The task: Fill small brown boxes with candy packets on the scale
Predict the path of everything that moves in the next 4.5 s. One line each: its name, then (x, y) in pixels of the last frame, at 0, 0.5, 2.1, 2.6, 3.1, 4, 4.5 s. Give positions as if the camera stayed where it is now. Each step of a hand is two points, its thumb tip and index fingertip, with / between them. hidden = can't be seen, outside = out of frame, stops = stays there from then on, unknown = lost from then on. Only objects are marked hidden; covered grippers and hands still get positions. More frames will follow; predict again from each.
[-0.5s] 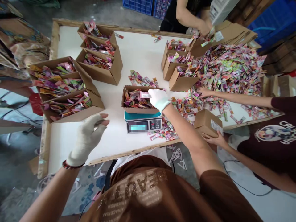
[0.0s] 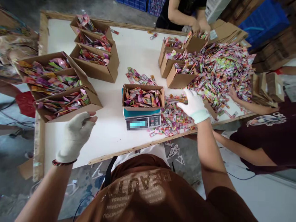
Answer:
small brown box of candy packets: (143, 98) (142, 97) (71, 111) (69, 113) stops
small brown box of candy packets: (181, 76) (181, 76) (139, 97) (141, 101) stops
left hand: (95, 118)/(95, 114) (123, 106)/(124, 106) (75, 120)/(72, 121) (94, 136)/(92, 133) (109, 131)/(108, 127) (113, 132)/(113, 129) (111, 136)/(111, 132)
right hand: (178, 101)/(181, 90) (145, 99)/(147, 98) (139, 105)/(137, 106) unknown

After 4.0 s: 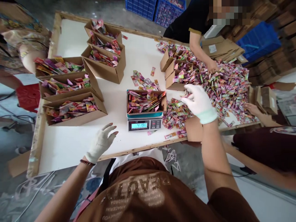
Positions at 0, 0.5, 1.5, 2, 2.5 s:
right hand: (183, 98)/(183, 87) (160, 100)/(158, 102) (165, 100)/(165, 102) (170, 100)/(166, 98) (152, 100)/(150, 103)

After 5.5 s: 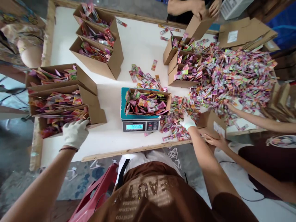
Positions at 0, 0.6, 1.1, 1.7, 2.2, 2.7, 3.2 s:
small brown box of candy packets: (70, 122) (53, 109) stops
left hand: (88, 126)/(89, 124) (92, 119)/(86, 113) (121, 154)/(121, 150) (119, 156)/(119, 152) (125, 146)/(124, 141) (122, 146)/(121, 142) (138, 111)/(132, 112)
right hand: (177, 118)/(178, 113) (144, 101)/(143, 99) (182, 108)/(186, 92) (143, 91)/(138, 91) (150, 109)/(147, 103) (170, 104)/(166, 107) (170, 115)/(168, 109)

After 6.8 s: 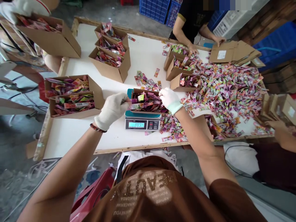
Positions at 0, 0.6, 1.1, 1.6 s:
left hand: (128, 104)/(128, 106) (139, 99)/(140, 100) unknown
right hand: (161, 96)/(159, 97) (173, 99)/(175, 94) unknown

